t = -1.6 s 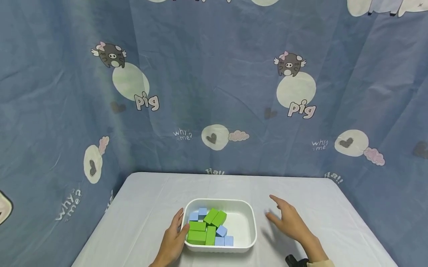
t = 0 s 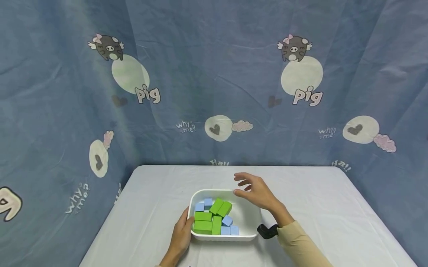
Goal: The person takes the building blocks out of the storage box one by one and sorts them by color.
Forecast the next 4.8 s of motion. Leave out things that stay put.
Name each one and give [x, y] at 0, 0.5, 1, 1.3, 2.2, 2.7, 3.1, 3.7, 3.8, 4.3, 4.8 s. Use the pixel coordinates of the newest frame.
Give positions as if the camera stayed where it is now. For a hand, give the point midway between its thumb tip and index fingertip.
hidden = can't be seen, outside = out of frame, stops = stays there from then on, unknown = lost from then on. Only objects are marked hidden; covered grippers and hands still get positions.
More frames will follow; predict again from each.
green rectangular block: [225, 209] [225, 209] [225, 209] [224, 209] [226, 210] [227, 210] [229, 206] [246, 192] [251, 191] [270, 191] [277, 199]
right hand: [227, 182] [221, 191] [217, 201] [217, 206] [223, 210] [223, 210] [224, 205] [241, 193] [246, 192] [264, 192] [270, 199]

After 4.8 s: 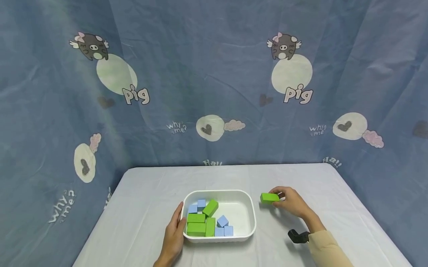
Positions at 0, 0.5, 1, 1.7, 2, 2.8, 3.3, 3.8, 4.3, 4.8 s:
right hand: [263, 198] [267, 204] [267, 200] [259, 185] [252, 181] [232, 177] [219, 180] [209, 188] [203, 200] [203, 203]

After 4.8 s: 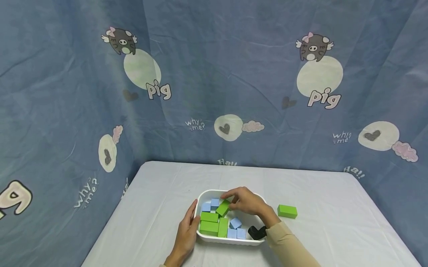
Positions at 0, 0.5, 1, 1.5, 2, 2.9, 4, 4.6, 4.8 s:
green rectangular block: [223, 208] [225, 209] [226, 210] [228, 210] [236, 200] [270, 190] [312, 197] [324, 202] [325, 204]
right hand: [218, 202] [220, 206] [221, 211] [223, 208] [230, 200] [263, 191] [303, 198] [314, 203] [314, 205]

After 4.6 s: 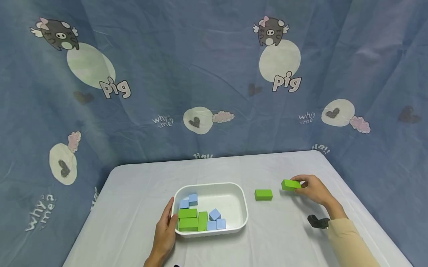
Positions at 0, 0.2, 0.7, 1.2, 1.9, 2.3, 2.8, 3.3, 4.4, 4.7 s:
green rectangular block: [291, 185] [292, 186] [290, 192] [286, 193] stops
right hand: [285, 185] [286, 186] [285, 192] [284, 185] [258, 167] [240, 165] [218, 172] [203, 181] [191, 207] [192, 212]

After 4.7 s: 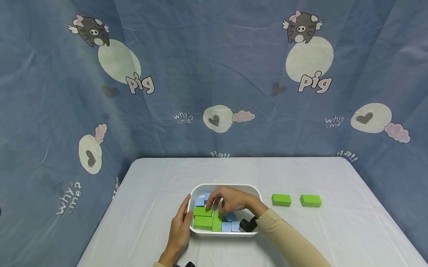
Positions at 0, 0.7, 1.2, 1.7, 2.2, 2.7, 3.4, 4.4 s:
green rectangular block: [217, 221] [217, 221] [218, 222] [219, 222] [219, 219] [222, 208] [249, 190] [300, 189]
right hand: [208, 211] [210, 216] [214, 217] [215, 220] [215, 218] [217, 207] [245, 191] [293, 190]

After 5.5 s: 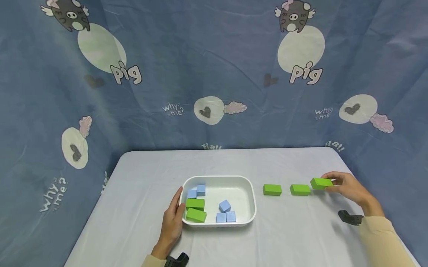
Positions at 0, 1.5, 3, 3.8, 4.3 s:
green rectangular block: [322, 183] [324, 191] stops
right hand: [314, 184] [306, 179] [237, 168] [212, 177] [200, 188]

